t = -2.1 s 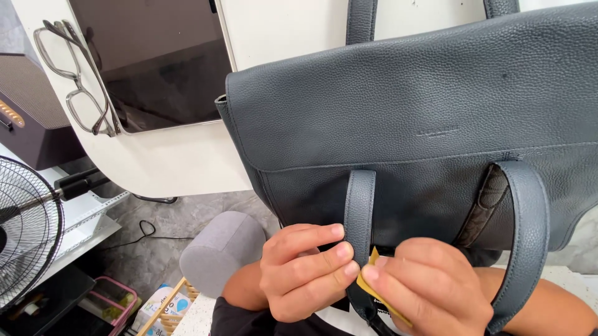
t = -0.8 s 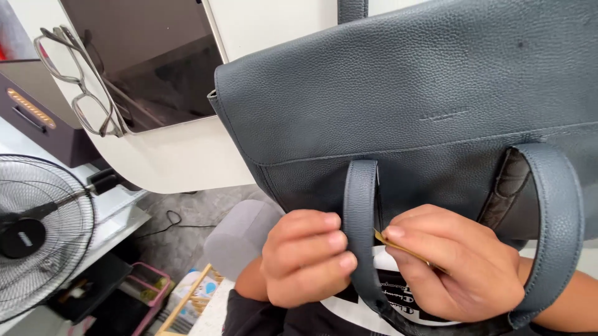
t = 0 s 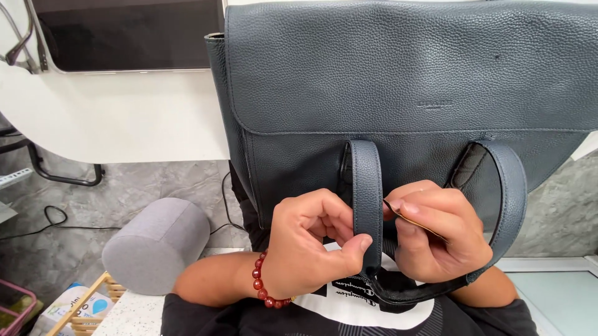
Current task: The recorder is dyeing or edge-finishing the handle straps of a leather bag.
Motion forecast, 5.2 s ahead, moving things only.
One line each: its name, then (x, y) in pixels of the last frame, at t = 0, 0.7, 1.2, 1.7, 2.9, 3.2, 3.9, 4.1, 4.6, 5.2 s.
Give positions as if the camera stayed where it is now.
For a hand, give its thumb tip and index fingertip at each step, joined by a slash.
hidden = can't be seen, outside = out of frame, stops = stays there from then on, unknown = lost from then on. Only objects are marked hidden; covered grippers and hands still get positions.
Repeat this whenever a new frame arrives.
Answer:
yellow and black sandpaper piece: (413, 222) (398, 272) (396, 273) (396, 258) (407, 216) (413, 201) (387, 260) (385, 276) (386, 277) (398, 235)
left hand: (367, 243)/(353, 230) (367, 238)/(348, 230) (361, 235)/(346, 226) (361, 232)/(347, 224) (358, 235)/(348, 227) (353, 234)/(345, 226) (338, 231)/(337, 227) (331, 231)/(335, 227) (326, 231)/(337, 227) (338, 220)/(338, 224)
right hand: (403, 214)/(407, 202) (385, 251)/(389, 247) (374, 248)/(386, 247) (380, 241)/(382, 241) (387, 206)/(392, 196) (399, 195)/(404, 183) (357, 254)/(378, 241) (365, 266)/(378, 258) (370, 271)/(379, 258) (378, 233)/(400, 211)

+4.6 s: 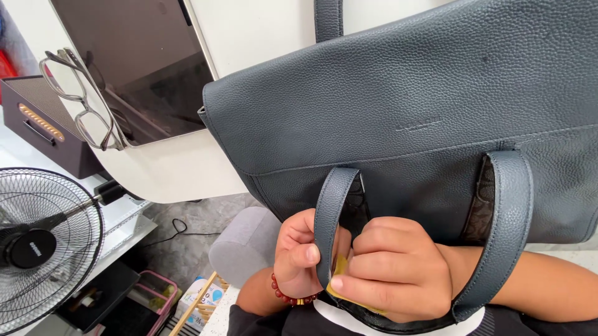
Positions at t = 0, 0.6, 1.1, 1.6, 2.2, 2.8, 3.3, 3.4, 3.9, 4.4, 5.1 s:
dark blue leather bag: (409, 135) (413, 132) (406, 132) (410, 131) (408, 133) (405, 131) (400, 174) (400, 174) (400, 160) (408, 133) (415, 128)
yellow and black sandpaper piece: (349, 295) (362, 255) (354, 264) (362, 246) (385, 246) (366, 251) (368, 268) (368, 268) (370, 275) (366, 287) (360, 249)
left hand: (312, 248)/(327, 243) (329, 236)/(334, 239) (326, 235)/(335, 241) (328, 235)/(337, 241) (342, 241)/(343, 244) (333, 230)/(344, 237) (335, 232)/(334, 249) (334, 233)/(333, 251) (338, 230)/(341, 243) (334, 226)/(341, 236) (336, 227)/(345, 234)
right hand: (342, 288)/(335, 279) (352, 251)/(352, 235) (357, 257)/(352, 248) (357, 252)/(359, 241) (374, 230)/(374, 225) (353, 239)/(357, 238) (354, 245)/(355, 251) (353, 247)/(354, 254) (352, 258)/(354, 265) (356, 264)/(358, 266) (368, 246)/(360, 244)

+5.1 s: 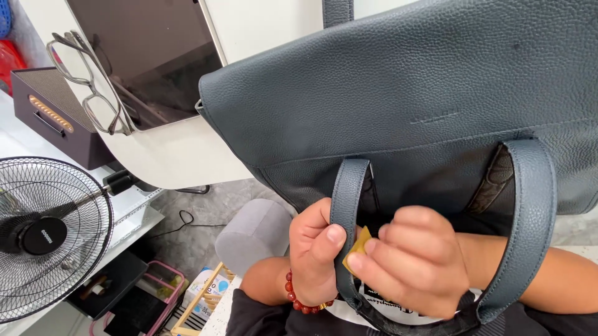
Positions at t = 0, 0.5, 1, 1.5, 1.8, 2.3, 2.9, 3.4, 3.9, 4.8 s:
dark blue leather bag: (419, 125) (417, 128) (415, 128) (419, 135) (412, 127) (421, 133) (418, 127) (413, 140) (411, 145) (397, 146)
yellow and black sandpaper piece: (357, 250) (357, 252) (366, 255) (383, 266) (378, 247) (376, 265) (369, 264) (368, 294) (387, 279) (371, 281)
left hand: (334, 227)/(344, 234) (335, 229)/(346, 236) (339, 231)/(349, 236) (358, 238)/(361, 242) (353, 231)/(359, 236) (352, 229)/(359, 234) (340, 226)/(350, 232) (337, 230)/(347, 239) (336, 231)/(348, 242) (338, 216)/(344, 232)
right hand: (366, 247)/(356, 245) (366, 248)/(359, 245) (367, 244)/(364, 237) (377, 232)/(377, 236) (368, 231)/(373, 229) (369, 238)/(369, 238) (358, 250)/(365, 249) (359, 275)/(360, 273) (374, 263)/(373, 259) (364, 273)/(367, 281)

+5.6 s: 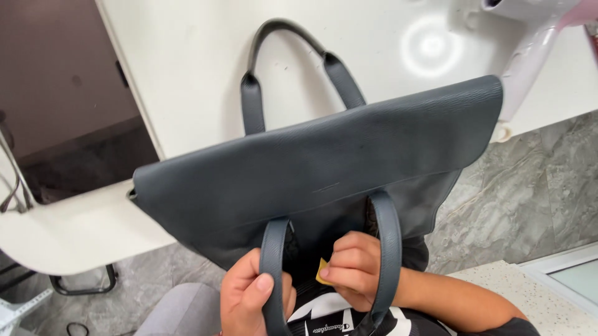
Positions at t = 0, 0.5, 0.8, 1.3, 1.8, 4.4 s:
dark blue leather bag: (325, 191) (322, 203) (324, 206) (309, 210) (307, 207) (339, 227)
yellow and black sandpaper piece: (323, 273) (397, 213) (498, 131) outside (535, 109) (572, 124)
left hand: (264, 278)/(274, 284) (269, 273)/(275, 284) (283, 272)/(286, 285) (276, 275)/(282, 286) (271, 275)/(280, 283) (380, 76)/outside
right hand: (323, 275)/(323, 272) (450, 249)/(440, 242) (412, 148)/(401, 147) outside (530, 92)/(523, 80) unknown

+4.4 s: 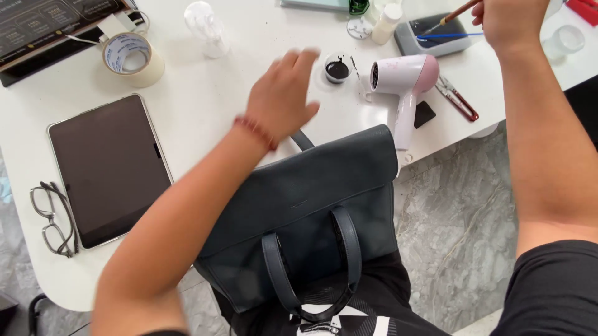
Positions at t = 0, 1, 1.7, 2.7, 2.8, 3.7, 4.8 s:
small cup of black dye: (337, 69) (337, 91) (334, 96) (338, 97) stops
wooden-handled dye applicator: hidden hidden (363, 64) (348, 68) stops
left hand: (317, 111)/(313, 62) (333, 104)/(351, 60) (337, 118)/(349, 59) (340, 119)/(348, 65) (340, 120)/(348, 65) (341, 122)/(347, 68) (344, 120)/(344, 70)

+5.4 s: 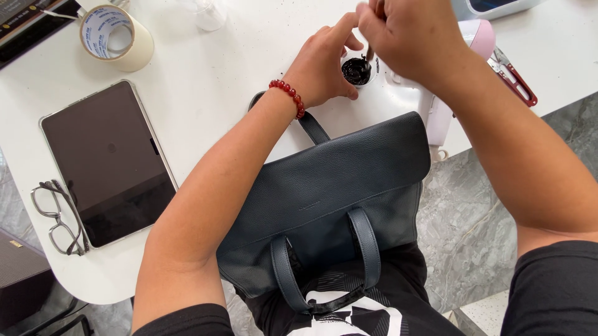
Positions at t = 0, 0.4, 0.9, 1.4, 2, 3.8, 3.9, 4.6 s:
small cup of black dye: (356, 71) (359, 72) (354, 71) (353, 73) (355, 65) outside outside (357, 49)
wooden-handled dye applicator: (371, 47) (363, 48) (378, 36) (383, 39) (404, 19) hidden outside (395, 29)
left hand: (358, 99)/(360, 38) (359, 100)/(361, 40) (356, 96)/(369, 24) (356, 98)/(368, 26) (353, 86)/(369, 19) (406, 18)/outside (402, 23)/outside (360, 75)/outside
right hand: (363, 11)/(377, 31) (362, 19)/(373, 33) outside/(398, 14) (390, 0)/(393, 22) outside unknown

